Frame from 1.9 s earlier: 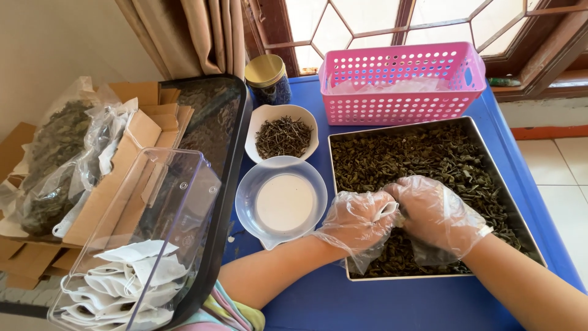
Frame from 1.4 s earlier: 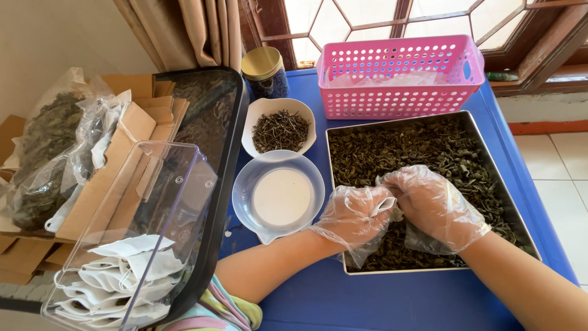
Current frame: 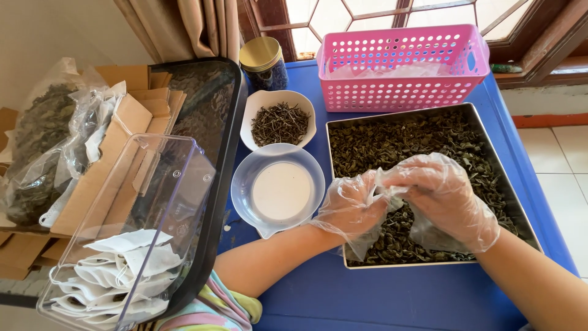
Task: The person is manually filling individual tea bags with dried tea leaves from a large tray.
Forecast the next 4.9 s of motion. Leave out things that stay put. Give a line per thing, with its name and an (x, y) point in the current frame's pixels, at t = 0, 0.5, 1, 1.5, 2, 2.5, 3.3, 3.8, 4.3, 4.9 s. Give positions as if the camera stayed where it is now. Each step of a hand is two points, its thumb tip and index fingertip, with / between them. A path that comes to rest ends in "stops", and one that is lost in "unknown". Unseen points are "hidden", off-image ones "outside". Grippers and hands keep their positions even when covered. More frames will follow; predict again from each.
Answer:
left hand: (388, 193)/(381, 188) (392, 192)/(389, 186) (393, 199)/(384, 189) (391, 204)/(382, 191) (392, 200)/(386, 191) (392, 203)/(386, 201) (396, 190)/(386, 196) (391, 194)/(382, 190) (392, 194)/(378, 196) (392, 194)/(375, 197)
right hand: (392, 187)/(386, 180) (387, 188)/(378, 180) (374, 198)/(376, 195) (375, 197)/(377, 190) (379, 190)/(383, 190) (396, 168)/(393, 164) (389, 180)/(383, 176) (406, 175)/(406, 165) (405, 172)/(408, 167) (402, 179)/(396, 174)

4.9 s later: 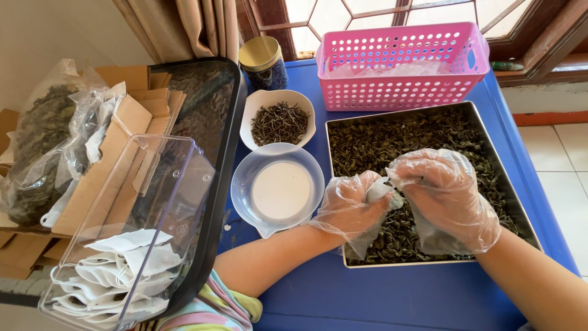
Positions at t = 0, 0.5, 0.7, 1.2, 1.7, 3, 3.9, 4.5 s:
white drawstring tea bag: (378, 190) (379, 191) (378, 190) (379, 191) (377, 192) (378, 192) (382, 181) (383, 178)
left hand: (392, 193)/(375, 196) (393, 193)/(375, 195) (393, 193)/(374, 198) (392, 194)/(376, 197) (395, 190)/(374, 195) (392, 194)/(377, 198) (397, 193)/(386, 173) (385, 189)/(386, 173)
right hand: (402, 177)/(396, 172) (403, 176)/(401, 165) (403, 178)/(395, 168) (397, 184)/(394, 179) (395, 175)/(388, 176) (400, 188)/(390, 184) (393, 181)/(392, 173) (383, 186)/(386, 176)

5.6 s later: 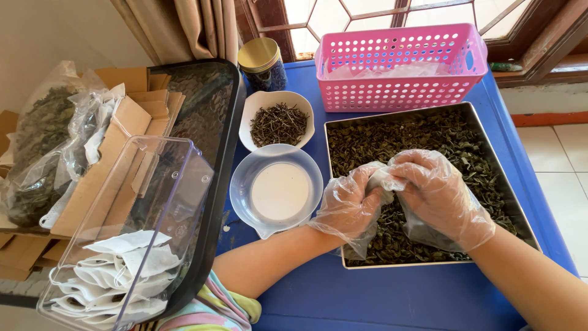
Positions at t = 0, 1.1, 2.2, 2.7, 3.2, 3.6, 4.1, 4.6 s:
white drawstring tea bag: (382, 181) (379, 186) (379, 185) (384, 184) (397, 167) (372, 158) (279, 174) (279, 174)
left hand: (381, 188)/(380, 171) (378, 189)/(381, 187) (377, 191)/(381, 188) (379, 192)/(381, 191) (392, 214)/(385, 208) (393, 220)/(386, 215) (385, 198)/(382, 188) (417, 267)/(410, 246)
right hand: (398, 177)/(391, 171) (383, 187)/(383, 178) (385, 186)/(384, 178) (389, 178)/(386, 171) (423, 163)/(413, 151) (384, 142)/(376, 150) (290, 174)/(290, 149) (358, 205)/(379, 210)

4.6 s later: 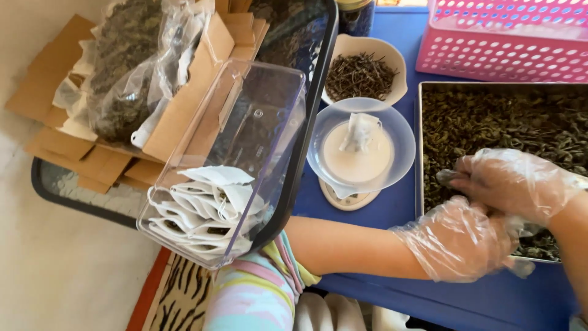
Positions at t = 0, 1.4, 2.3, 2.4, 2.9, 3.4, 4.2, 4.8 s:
white drawstring tea bag: (360, 132) (360, 132) (360, 132) (360, 132) (350, 129) (350, 133) (356, 140) (502, 130)
left hand: (514, 261)/(504, 238) (507, 261)/(511, 246) (503, 253)/(505, 236) (504, 253)/(507, 237) (498, 256)/(505, 240) (484, 254)/(498, 239) (475, 247)/(495, 236) (520, 209)/(528, 182)
right hand: (446, 182)/(468, 192) (492, 200)/(447, 186) (468, 171)/(413, 135) (429, 159)/(388, 128) (342, 147)/(355, 126) (357, 143)/(343, 132) (353, 142)/(346, 120) (500, 131)/(501, 140)

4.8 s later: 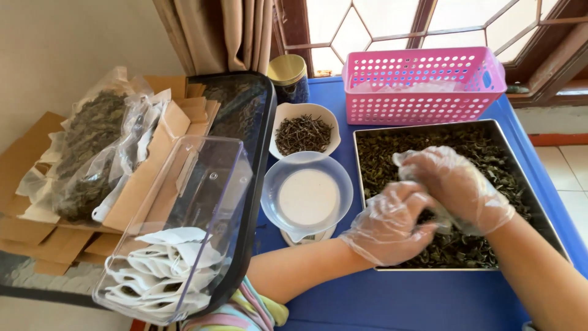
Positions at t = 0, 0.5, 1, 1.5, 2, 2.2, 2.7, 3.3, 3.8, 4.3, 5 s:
white drawstring tea bag: (406, 164) (409, 180) (406, 183) (415, 195) (416, 196) (418, 194) (412, 196) (412, 204) (410, 200) stops
left hand: (432, 224)/(433, 202) (417, 203)/(410, 167) (416, 194)/(410, 177) (414, 203)/(417, 185) (413, 206)/(415, 194) (413, 206)/(419, 187) (418, 201)/(413, 187) (421, 213)/(425, 212) (422, 206)/(419, 195) (425, 210)/(426, 200) (425, 201)/(417, 215)
right hand: (406, 165)/(409, 171) (417, 192)/(417, 175) (436, 181)/(429, 170) (426, 189)/(425, 185) (420, 190)/(421, 182) (421, 184)/(415, 174) (439, 187)/(425, 176) (422, 204)/(413, 199) (424, 193)/(414, 194) (424, 195)/(413, 193) (438, 183)/(421, 174)

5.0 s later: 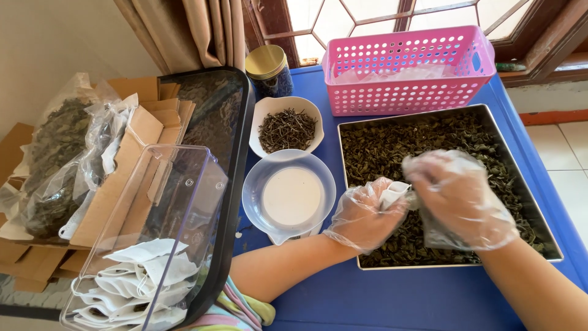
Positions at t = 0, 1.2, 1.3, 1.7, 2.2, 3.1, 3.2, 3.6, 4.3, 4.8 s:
white drawstring tea bag: (392, 195) (393, 195) (393, 196) (396, 198) (396, 198) (406, 207) (402, 200) (394, 191) stops
left hand: (406, 198)/(398, 213) (401, 200)/(397, 206) (401, 200)/(398, 201) (401, 203)/(399, 198) (402, 203)/(401, 197) (411, 211)/(396, 219) (411, 204)/(400, 213) (394, 190)/(387, 198) (409, 198)/(402, 203) (405, 198)/(402, 193)
right hand: (420, 178)/(404, 169) (434, 167)/(428, 166) (439, 163)/(433, 155) (418, 198)/(411, 180) (415, 208)/(410, 182) (430, 167)/(414, 161) (423, 164)/(408, 158) (420, 180)/(405, 168) (422, 167)/(416, 164) (420, 171)/(409, 166)

